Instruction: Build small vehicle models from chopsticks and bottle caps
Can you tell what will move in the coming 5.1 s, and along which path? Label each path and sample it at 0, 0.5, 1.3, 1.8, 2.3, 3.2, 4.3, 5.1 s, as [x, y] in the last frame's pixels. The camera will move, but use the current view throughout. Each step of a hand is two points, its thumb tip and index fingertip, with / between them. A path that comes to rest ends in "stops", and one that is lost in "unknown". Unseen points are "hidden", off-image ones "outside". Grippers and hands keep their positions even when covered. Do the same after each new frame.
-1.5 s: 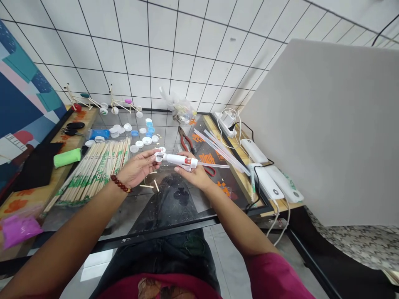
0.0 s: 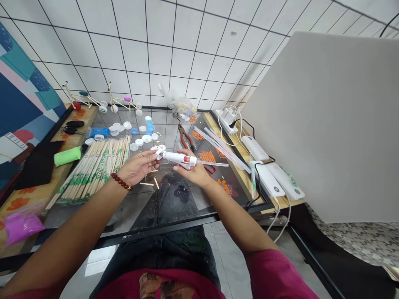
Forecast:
white hot glue gun: [181, 159] [185, 156] [179, 161] [186, 155] [192, 149] [180, 151] [189, 143] [189, 143]
white bottle cap: [159, 154] [153, 151] [156, 156] [146, 155] [140, 144] [139, 143] [141, 146] [142, 146]
left hand: [159, 156]/[162, 151] [154, 154]/[151, 149] [158, 161]/[160, 155] [148, 159]/[149, 154] [141, 144]/[139, 142] [140, 144]/[138, 142] [142, 147]/[140, 145] [139, 146]/[141, 145]
right hand: [174, 169]/[176, 152] [176, 166]/[179, 149] [172, 172]/[174, 152] [177, 165]/[181, 146] [187, 157]/[189, 148] [179, 159]/[180, 149] [167, 181]/[163, 177] [156, 168]/[154, 168]

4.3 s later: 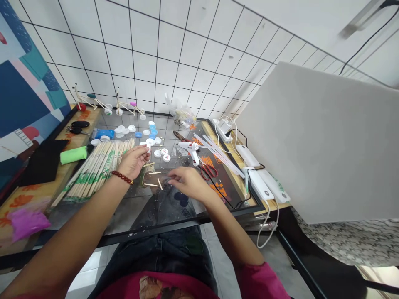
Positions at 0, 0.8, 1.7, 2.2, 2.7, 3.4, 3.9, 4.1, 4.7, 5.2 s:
white bottle cap: [148, 148] [149, 148] [156, 155] [160, 157] [163, 159] [164, 159] [161, 158] [158, 154] [145, 147] [145, 157]
short wooden stick: [155, 173] [155, 172] [161, 157] [163, 159] [164, 160] [166, 159] [165, 157] [162, 154] [148, 148] [149, 161]
left hand: [149, 149]/[147, 147] [146, 148]/[148, 147] [153, 152]/[157, 152] [159, 157]/[160, 157] [164, 161]/[166, 158] [165, 163]/[166, 155] [164, 163]/[162, 155] [161, 160]/[157, 151] [148, 153]/[144, 146] [144, 162]/[147, 150]
right hand: [171, 182]/[167, 178] [160, 170]/[157, 170] [166, 160]/[158, 155] [163, 162]/[161, 161] [164, 161]/[160, 162] [167, 161]/[162, 161] [169, 159]/[163, 155] [170, 160]/[165, 154] [168, 163]/[166, 158] [160, 160]/[151, 152]

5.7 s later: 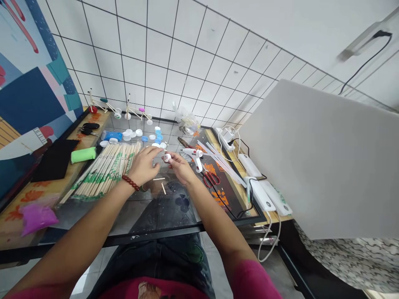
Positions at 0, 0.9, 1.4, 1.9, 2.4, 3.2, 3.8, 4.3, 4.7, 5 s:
white hot glue gun: [195, 154] [195, 153] [179, 161] [177, 162] [178, 161] [182, 160] [179, 163] stops
white bottle cap: [167, 157] [157, 150] [159, 151] [160, 154] [160, 154] [155, 151] [158, 155] stops
left hand: [159, 162]/[165, 150] [160, 152]/[157, 147] [158, 152]/[160, 148] [159, 153]/[159, 149] [159, 153]/[159, 148] [155, 149]/[154, 148] [162, 161]/[160, 144] [159, 159]/[164, 142] stops
right hand: [168, 160]/[165, 155] [193, 157]/[195, 156] [180, 167]/[179, 165] [178, 168]/[176, 165] [178, 168]/[177, 165] [182, 167]/[180, 163] [180, 169]/[178, 165] stops

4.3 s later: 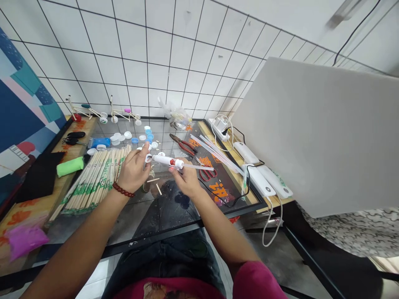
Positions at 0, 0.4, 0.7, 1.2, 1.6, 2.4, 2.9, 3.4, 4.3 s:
white hot glue gun: [169, 162] [168, 163] [167, 164] [185, 151] stops
white bottle cap: hidden hidden hidden hidden hidden [134, 156] hidden hidden [156, 158]
white bottle cap: [148, 158] [147, 157] [148, 157] [141, 153] [138, 152] [120, 144] [124, 147] [123, 147] [146, 155]
left hand: [149, 161]/[150, 142] [148, 160]/[147, 140] [147, 160]/[147, 140] [143, 157]/[136, 135] [142, 157]/[132, 135] [123, 146]/[114, 142] [125, 147]/[117, 144] [124, 146]/[117, 145] [144, 153]/[145, 149]
right hand: [171, 168]/[169, 164] [171, 168]/[169, 165] [170, 170]/[168, 166] [184, 158]/[183, 153] [182, 157]/[184, 152] [159, 168]/[154, 168] [144, 161]/[136, 160] [146, 163]/[138, 159] [161, 160]/[158, 161]

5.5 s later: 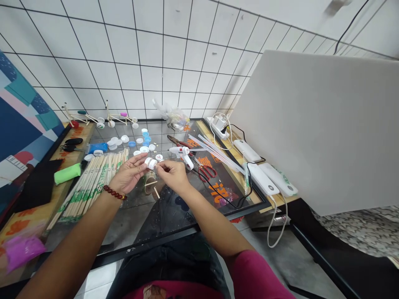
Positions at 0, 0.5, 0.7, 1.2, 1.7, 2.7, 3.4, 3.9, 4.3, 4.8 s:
white bottle cap: [153, 164] [153, 164] [154, 163] [154, 165] [152, 164] [151, 164] [154, 162] [140, 152] [139, 151] [135, 150]
white bottle cap: [148, 161] [149, 162] [149, 162] [151, 163] [150, 163] [148, 163] [149, 162] [138, 155] [136, 154] [133, 153]
left hand: [148, 164]/[147, 154] [151, 166]/[150, 156] [155, 169]/[152, 157] [156, 169]/[153, 159] [157, 169]/[152, 159] [157, 169]/[155, 158] [154, 166]/[153, 158] [140, 156]/[139, 152] [137, 157]/[135, 149] [135, 156]/[132, 151]
right hand: [156, 166]/[154, 170] [156, 165]/[155, 170] [157, 165]/[154, 168] [157, 170]/[150, 160] [156, 169]/[150, 157] [158, 169]/[153, 160] [158, 170]/[153, 155] [183, 165]/[189, 168] [177, 163]/[182, 157] [172, 164]/[169, 157]

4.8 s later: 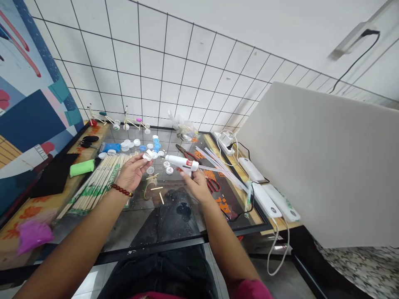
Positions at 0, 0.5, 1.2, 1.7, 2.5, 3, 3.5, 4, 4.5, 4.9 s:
white hot glue gun: [183, 163] [176, 167] [177, 166] [176, 166] [177, 166] [178, 166] [178, 165] [179, 164] [185, 161] [182, 164]
white bottle cap: [150, 154] [154, 155] [154, 156] [155, 157] [156, 157] [155, 156] [155, 156] [155, 156] [155, 157] [152, 165]
left hand: [148, 159]/[146, 155] [154, 162]/[148, 156] [155, 163]/[149, 156] [157, 165]/[150, 157] [157, 166]/[152, 157] [154, 163]/[149, 156] [151, 161]/[148, 157] [152, 162]/[151, 157] [151, 161]/[146, 157] [146, 161]/[149, 158]
right hand: [181, 172]/[179, 165] [175, 175]/[172, 170] [176, 175]/[174, 171] [176, 175]/[174, 172] [177, 175]/[174, 171] [177, 175]/[174, 170] [177, 174]/[175, 168] [178, 174]/[176, 168] [182, 170]/[181, 165] [179, 174]/[177, 168]

